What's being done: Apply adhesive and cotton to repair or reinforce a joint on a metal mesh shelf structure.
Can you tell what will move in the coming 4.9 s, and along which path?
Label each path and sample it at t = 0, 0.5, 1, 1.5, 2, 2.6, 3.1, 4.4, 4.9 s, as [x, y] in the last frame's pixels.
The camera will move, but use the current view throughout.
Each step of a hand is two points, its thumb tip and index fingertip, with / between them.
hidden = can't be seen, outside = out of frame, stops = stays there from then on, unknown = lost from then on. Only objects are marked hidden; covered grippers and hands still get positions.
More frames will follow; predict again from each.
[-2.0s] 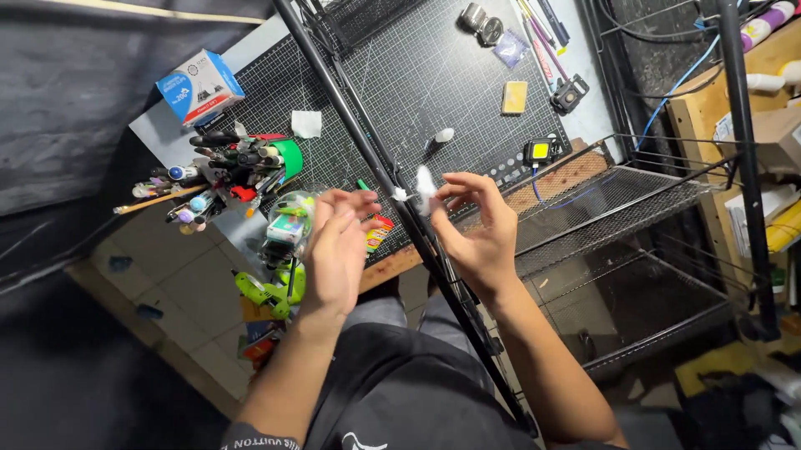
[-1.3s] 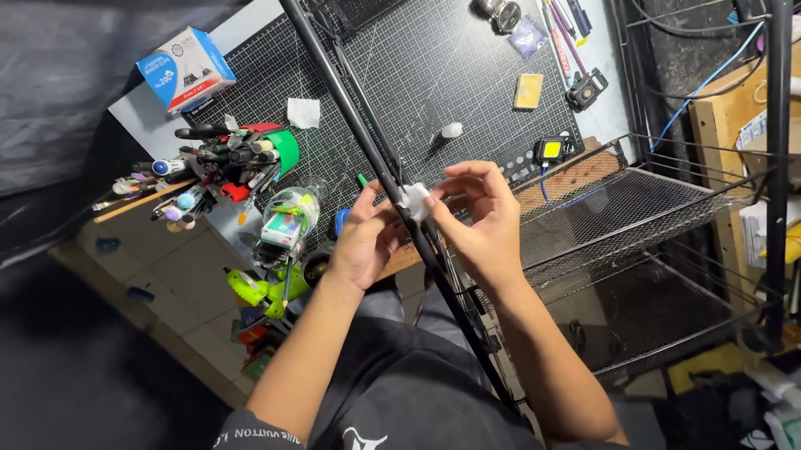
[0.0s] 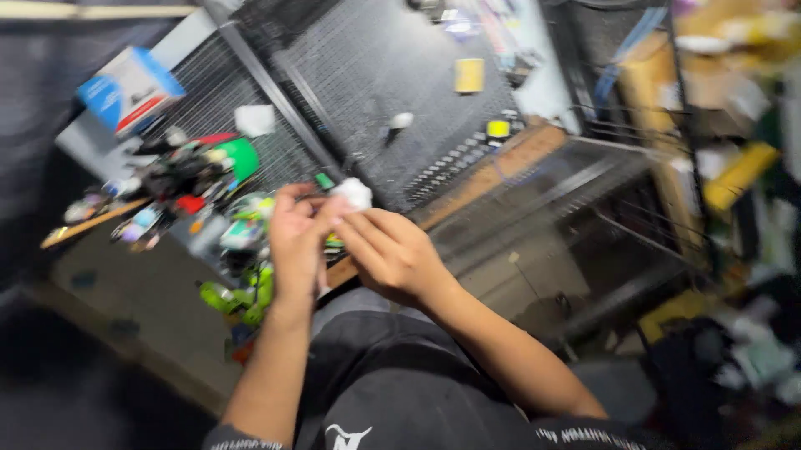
white cotton wad: [353, 194] [315, 163] [294, 159] [309, 142] [321, 167] [325, 164] [317, 159] [316, 158] [334, 144]
left hand: [334, 209]/[314, 192] [298, 153]/[273, 142] [288, 164]/[263, 156] [305, 145]/[280, 136] [317, 163]/[297, 151] [316, 166]/[304, 151] [310, 164]/[291, 154] [309, 185]/[289, 173] [325, 182]/[305, 167]
right hand: [352, 247]/[339, 220] [361, 231]/[343, 212] [358, 244]/[344, 228] [463, 284]/[463, 268] [432, 270]/[431, 256] [338, 180]/[346, 166] [356, 158]/[358, 142] [329, 164]/[330, 146] [354, 144]/[363, 135]

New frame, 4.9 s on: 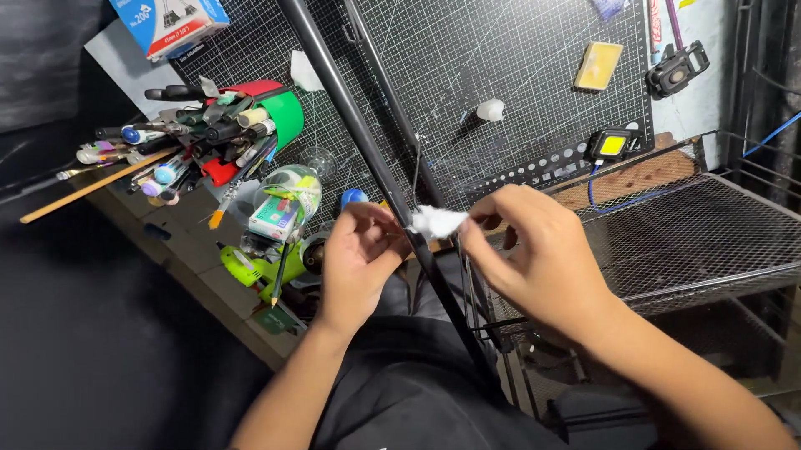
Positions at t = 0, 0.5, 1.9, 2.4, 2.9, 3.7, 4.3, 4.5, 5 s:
white cotton wad: [438, 221] [475, 217] [601, 146] [600, 132] [598, 132] [568, 143] [526, 213] [462, 229] [446, 229]
left hand: [407, 241]/[388, 219] [379, 229]/[361, 188] [387, 212]/[387, 174] [373, 208]/[409, 179] [379, 220]/[394, 191] [417, 276]/[442, 268] [426, 264]/[408, 203] [434, 267]/[415, 201] [437, 268]/[417, 206]
right hand: [466, 230]/[481, 221] [485, 240]/[504, 225] [624, 175]/[618, 141] [613, 149]/[610, 122] [613, 144]/[610, 117] [593, 167]/[579, 137] [553, 245]/[543, 204] [484, 257]/[475, 221] [468, 264]/[455, 228]

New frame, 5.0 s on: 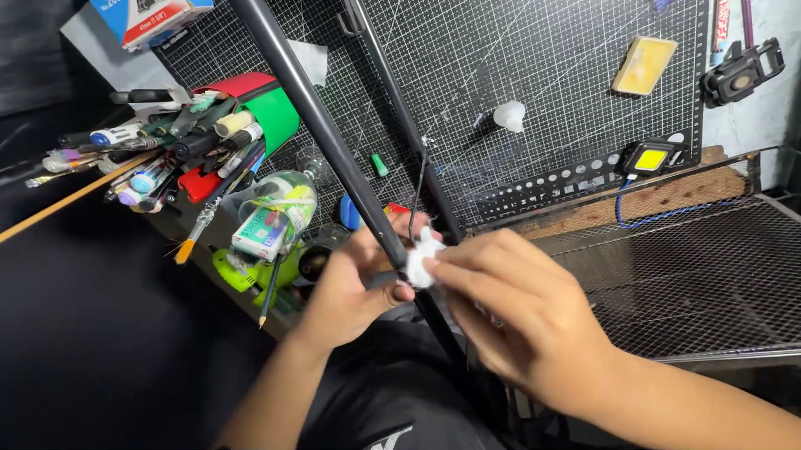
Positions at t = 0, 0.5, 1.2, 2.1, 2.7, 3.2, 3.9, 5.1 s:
white cotton wad: [424, 259] [425, 260] [422, 259] [411, 250] [415, 247] [410, 251] [411, 252] [420, 254]
left hand: [417, 294]/[404, 213] [402, 289]/[429, 250] [397, 269]/[396, 260] [403, 271]/[379, 238] [403, 268]/[370, 213] [405, 270]/[361, 223] [410, 277]/[363, 233] [396, 273]/[373, 256]
right hand: [448, 300]/[433, 262] [455, 273]/[446, 253] [442, 287]/[437, 265] [404, 338]/[406, 324] [423, 349]/[444, 345] [431, 333]/[431, 289] [447, 326]/[423, 292] [428, 271]/[428, 256]

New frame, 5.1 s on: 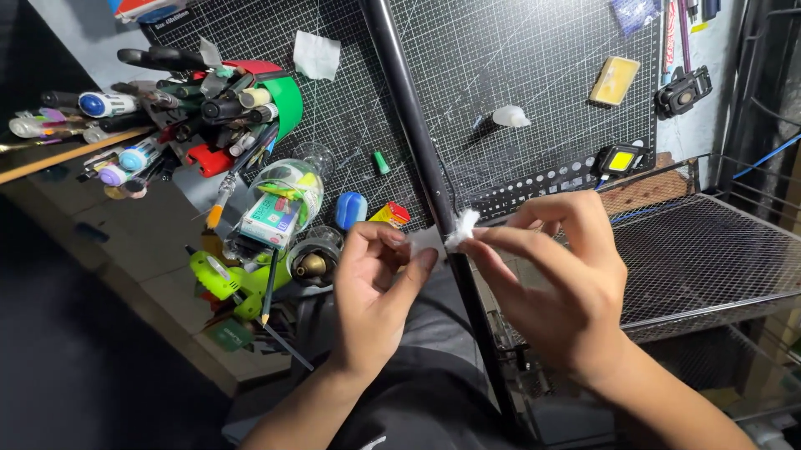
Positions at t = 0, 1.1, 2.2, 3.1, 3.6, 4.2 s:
white cotton wad: [458, 233] [464, 230] [461, 227] [454, 232] [469, 245] [490, 261]
left hand: [426, 258]/[402, 242] [445, 250]/[410, 204] [444, 250]/[413, 198] [446, 248]/[421, 197] [452, 285]/[413, 239] [496, 277]/[542, 226]
right hand: [471, 246]/[482, 225] [487, 248]/[518, 192] [503, 269]/[528, 177] [471, 252]/[472, 231] [499, 279]/[493, 222] [495, 268]/[475, 251]

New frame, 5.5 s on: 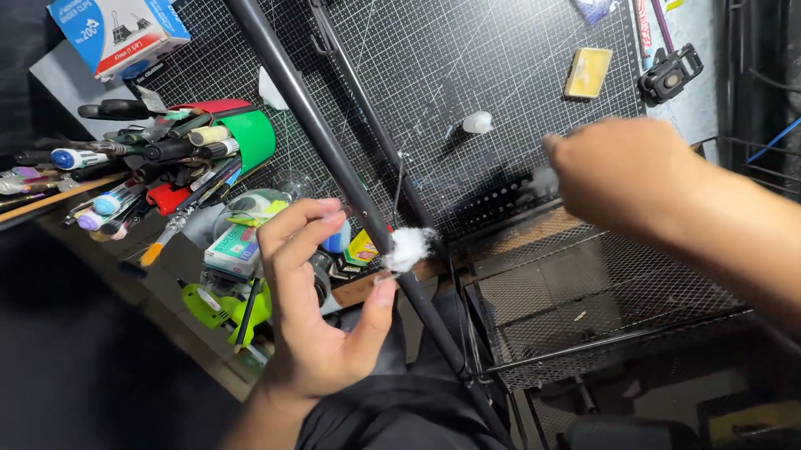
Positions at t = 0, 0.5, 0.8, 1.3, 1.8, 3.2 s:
white cotton wad: [408, 249] [414, 254] [401, 252] [403, 254] [410, 253] [426, 268]
small white glue bottle: [477, 122] [477, 122] [481, 117] [536, 140] [483, 180] [530, 97]
left hand: [392, 284]/[340, 221] [409, 278]/[336, 171] [390, 271]/[272, 220] [406, 270]/[390, 209] [400, 270]/[372, 229] [435, 290]/[439, 247]
right hand: [564, 160]/[558, 145] [526, 138]/[481, 92] [487, 134]/[477, 109] [529, 168]/[502, 103] [490, 206]/[473, 165] [519, 128]/[526, 94]

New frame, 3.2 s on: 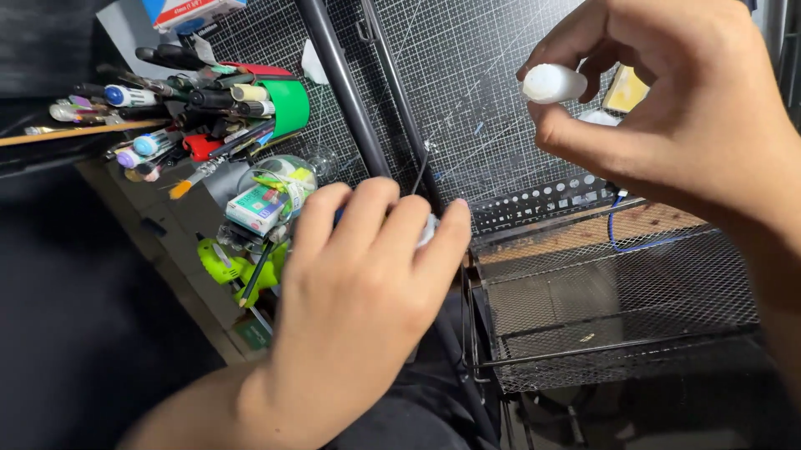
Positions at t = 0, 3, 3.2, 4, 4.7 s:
white cotton wad: [427, 231] [401, 226] [405, 231] [371, 242] [359, 234]
small white glue bottle: [553, 84] hidden [555, 206] [520, 117] [448, 201]
left hand: [432, 254]/[442, 212] [370, 218]/[372, 210] [372, 224]/[370, 216] [351, 248]/[330, 248] [320, 248]/[316, 222]

